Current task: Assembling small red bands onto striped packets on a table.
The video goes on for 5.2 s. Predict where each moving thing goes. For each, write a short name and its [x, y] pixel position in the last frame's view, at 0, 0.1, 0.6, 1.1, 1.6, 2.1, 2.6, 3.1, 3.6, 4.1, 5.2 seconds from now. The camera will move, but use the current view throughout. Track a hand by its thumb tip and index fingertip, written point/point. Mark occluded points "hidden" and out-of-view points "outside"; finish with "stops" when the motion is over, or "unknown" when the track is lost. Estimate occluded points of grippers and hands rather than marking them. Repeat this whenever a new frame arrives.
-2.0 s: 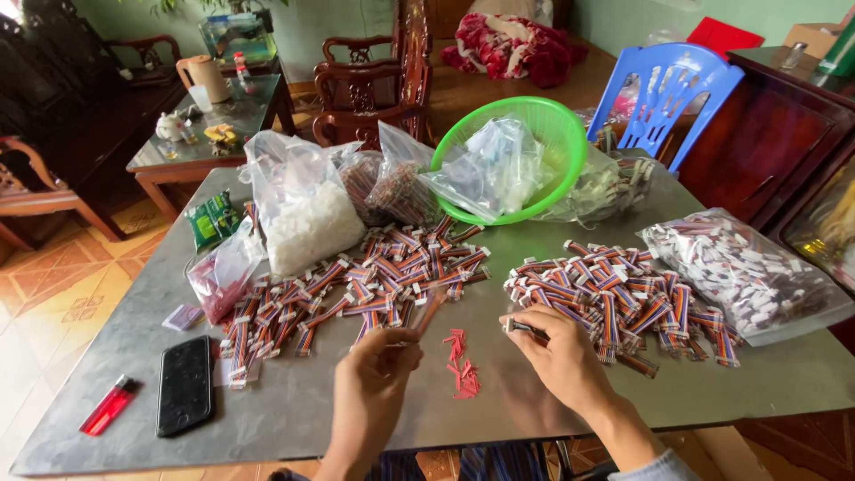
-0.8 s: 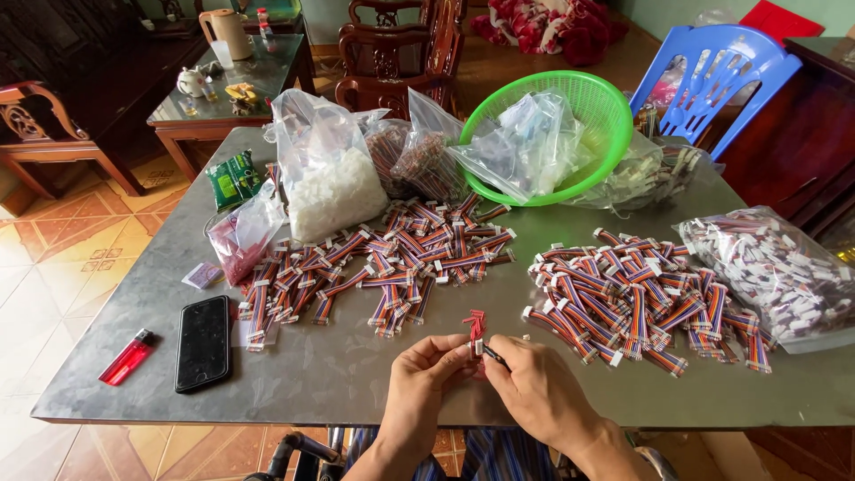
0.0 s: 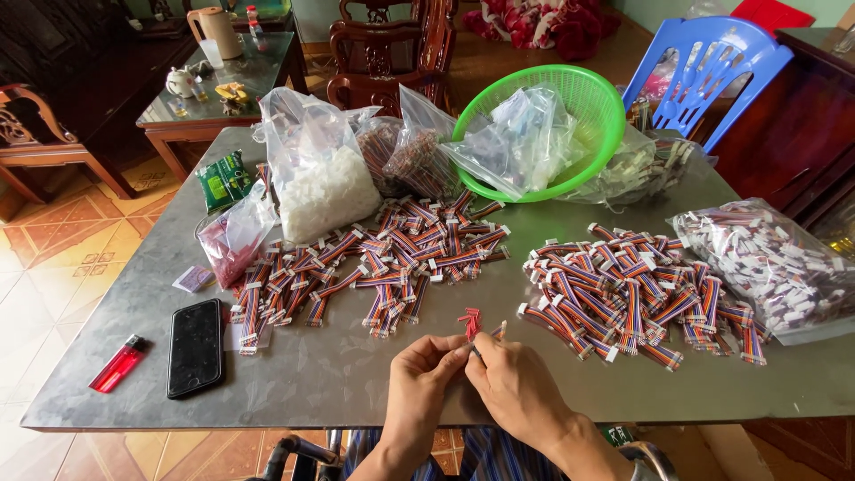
small black tool with white tip: [477, 351] [476, 352] [473, 350] [494, 289] [511, 236] [396, 261] [430, 220] [448, 221] [438, 235] [517, 331] [533, 332]
left hand: [469, 350]/[469, 346] [468, 352]/[471, 347] [462, 347]/[465, 338] [453, 343]/[455, 335] [410, 337]/[386, 278] [417, 332]/[361, 266] [420, 336]/[372, 263] [398, 321]/[367, 260] [383, 321]/[397, 284] [424, 361]/[399, 350] [414, 343]/[413, 328]
right hand: [479, 355]/[488, 366] [481, 356]/[494, 371] [472, 354]/[485, 369] [474, 365]/[485, 328] [509, 242]/[516, 255] [394, 267]/[404, 283] [426, 224]/[430, 219] [449, 225]/[449, 218] [439, 239]/[437, 227] [508, 340]/[509, 334] [503, 336]/[488, 327]

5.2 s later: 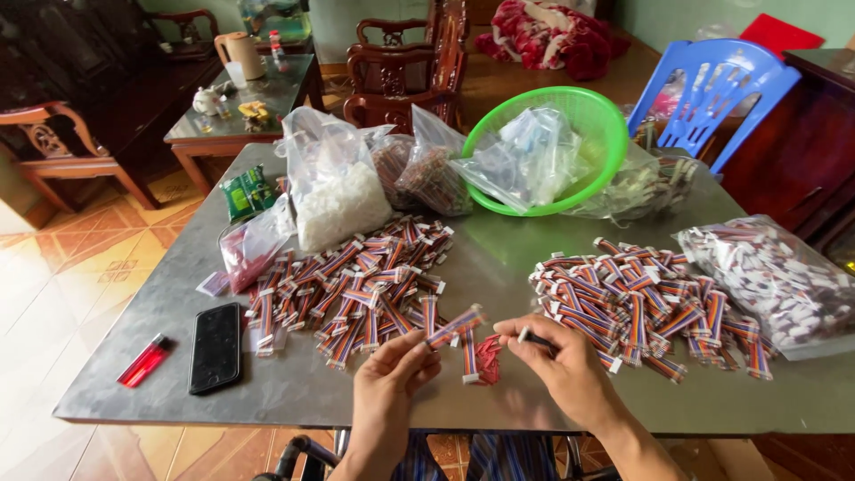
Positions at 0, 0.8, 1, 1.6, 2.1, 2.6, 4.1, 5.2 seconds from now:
small black tool with white tip: [537, 341] [485, 389] [494, 367] [488, 374] [480, 375] [531, 321] [509, 332] [512, 359]
striped ribbon cable with white ends: [456, 327] [467, 374] [471, 367] [501, 365] [497, 360] hidden hidden hidden
striped ribbon cable with white ends: [469, 355] [469, 355] [469, 355] [469, 355] [469, 355] [469, 355] [453, 324] [468, 329]
left hand: [423, 349]/[423, 335] [462, 368]/[470, 359] [460, 367]/[463, 357] [465, 369]/[468, 361] [465, 372]/[467, 366] [473, 365]/[465, 346] [420, 340]/[420, 340] [437, 349]/[438, 337]
right hand: [508, 344]/[494, 335] [466, 383]/[455, 354] [483, 371]/[483, 379] [483, 376]/[506, 390] [483, 378]/[500, 392] [530, 331]/[530, 330] [507, 337]/[507, 336] [496, 366]/[474, 344]

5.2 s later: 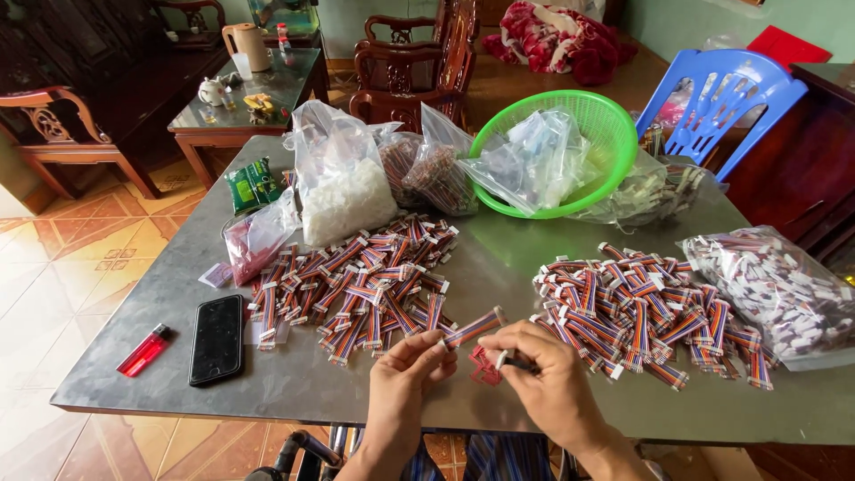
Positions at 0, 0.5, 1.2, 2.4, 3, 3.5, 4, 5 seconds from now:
small black tool with white tip: [517, 361] [494, 378] [492, 370] [480, 365] [521, 323] [518, 320] [508, 357] [486, 359]
striped ribbon cable with white ends: [473, 329] [469, 357] [493, 354] [497, 358] hidden hidden hidden hidden
striped ribbon cable with white ends: [434, 314] [434, 314] [434, 314] [434, 314] [442, 320] [444, 314] [471, 348] [478, 361]
left hand: [441, 348]/[442, 336] [462, 359]/[467, 352] [462, 359]/[465, 353] [462, 367]/[463, 364] [433, 338]/[419, 347] [417, 337]/[418, 334] [450, 350]/[448, 337] [461, 358]/[465, 351]
right hand: [500, 367]/[480, 345] [467, 374]/[461, 354] [480, 366]/[493, 382] [473, 375]/[488, 383] [506, 332]/[507, 328] [499, 335]/[504, 331] [483, 358]/[478, 334] [466, 376]/[461, 350]

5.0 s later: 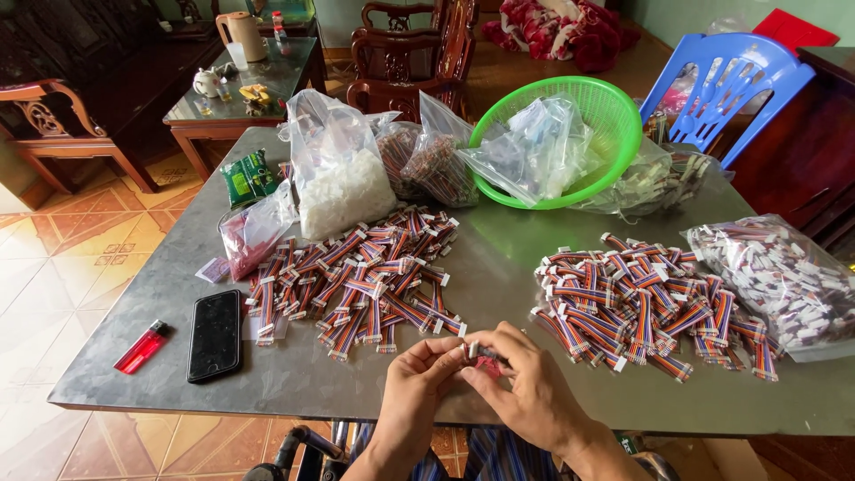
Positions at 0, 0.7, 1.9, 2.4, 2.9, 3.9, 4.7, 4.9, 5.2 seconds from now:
small black tool with white tip: [486, 353] [479, 360] [515, 336] [517, 342] [493, 352] [479, 352] [525, 337] [512, 339] [527, 328]
striped ribbon cable with white ends: [478, 355] [495, 347] hidden hidden hidden hidden hidden hidden hidden
striped ribbon cable with white ends: hidden hidden hidden [466, 315] [475, 347] [496, 334] hidden hidden hidden
left hand: [461, 352]/[465, 345] [470, 359]/[472, 354] [426, 292]/[437, 281] [442, 338]/[440, 327] [464, 348]/[464, 337] [470, 355]/[472, 348] [463, 311]/[462, 305] [463, 289]/[456, 285] [419, 251]/[427, 232]
right hand: [466, 371]/[462, 344] [480, 362]/[486, 371] [506, 343]/[516, 343] [497, 350]/[487, 339] [472, 356]/[472, 340] [477, 355]/[490, 368] [510, 347]/[509, 338] [505, 348]/[508, 338] [523, 336]/[517, 332]

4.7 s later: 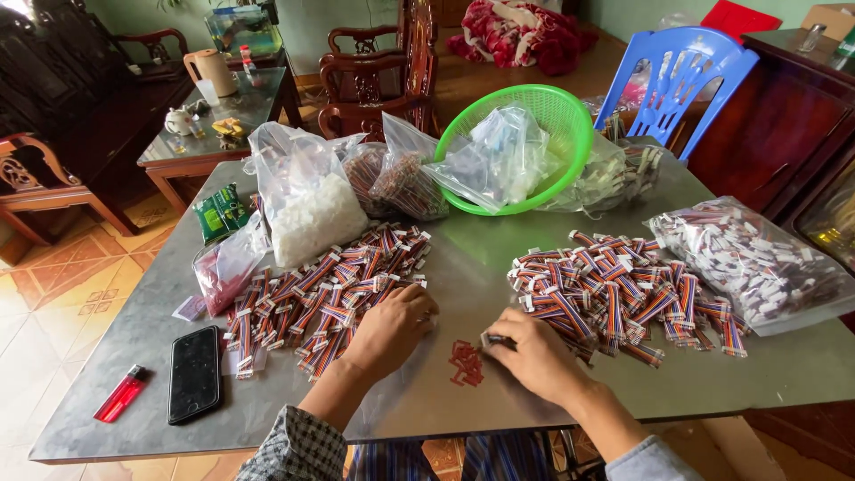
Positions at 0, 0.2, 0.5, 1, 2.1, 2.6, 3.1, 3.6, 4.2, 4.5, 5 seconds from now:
small black tool with white tip: [497, 339] [485, 342] [496, 331] [471, 355] [451, 359] [459, 361] [502, 336] [491, 344] [488, 342] [484, 340] [461, 354]
striped ribbon cable with white ends: hidden hidden [379, 269] [441, 347] [464, 347] [459, 359] hidden hidden hidden hidden hidden
striped ribbon cable with white ends: hidden hidden hidden hidden hidden hidden hidden hidden [437, 321] [443, 323] [446, 354]
left hand: [434, 321]/[433, 315] [431, 300]/[424, 296] [380, 268]/[386, 248] [425, 354]/[428, 337] [440, 360]/[442, 354] [442, 365]/[446, 359] [416, 326]/[417, 323] [404, 276]/[412, 272] [412, 347]/[412, 339] [415, 346]/[414, 337] [435, 354]/[436, 343]
right hand: [483, 351]/[481, 343] [478, 352]/[481, 342] [493, 338]/[487, 335] [462, 357]/[448, 335] [452, 363]/[461, 370] [461, 371]/[460, 364] [492, 345]/[489, 338] [484, 352]/[492, 347] [483, 351]/[482, 344] [470, 346]/[460, 345] [443, 359]/[444, 344]

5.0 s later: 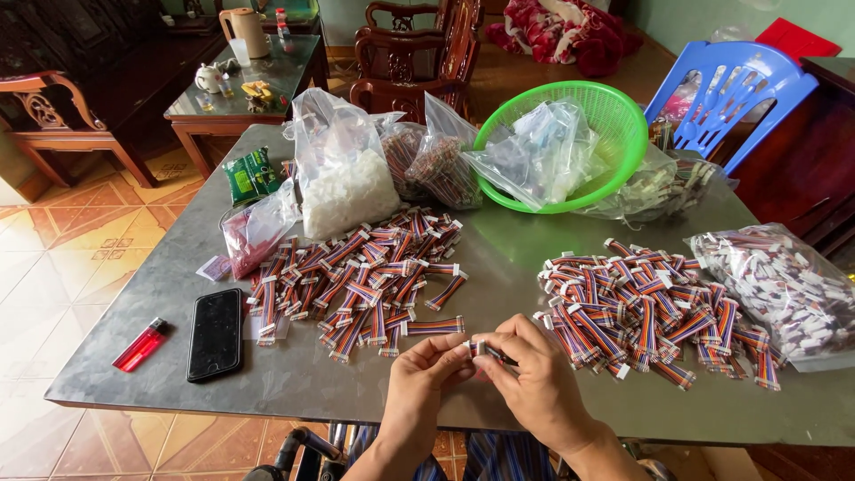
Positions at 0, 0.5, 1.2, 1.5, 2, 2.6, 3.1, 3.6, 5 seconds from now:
small black tool with white tip: [496, 353] [495, 355] [489, 347] [563, 316] [518, 346] [550, 312] [523, 343] [494, 354] [537, 319]
striped ribbon cable with white ends: [478, 350] [481, 351] [509, 342] [573, 301] hidden hidden hidden hidden hidden
striped ribbon cable with white ends: [446, 291] [446, 291] [446, 291] [456, 290] [472, 287] [476, 306] [479, 326] [479, 354] [485, 406]
left hand: [465, 349]/[467, 338] [471, 350]/[474, 342] [472, 351]/[475, 342] [477, 302]/[471, 286] [457, 288]/[468, 283] [483, 264]/[480, 260] [453, 340]/[452, 329] [465, 350]/[468, 342] [443, 337]/[448, 331]
right hand: [477, 355]/[479, 340] [489, 359]/[506, 373] [483, 356]/[490, 357] [568, 322]/[577, 294] [520, 356]/[525, 346] [552, 317]/[541, 313] [504, 352]/[498, 325] [472, 364]/[478, 347] [532, 325]/[536, 332]

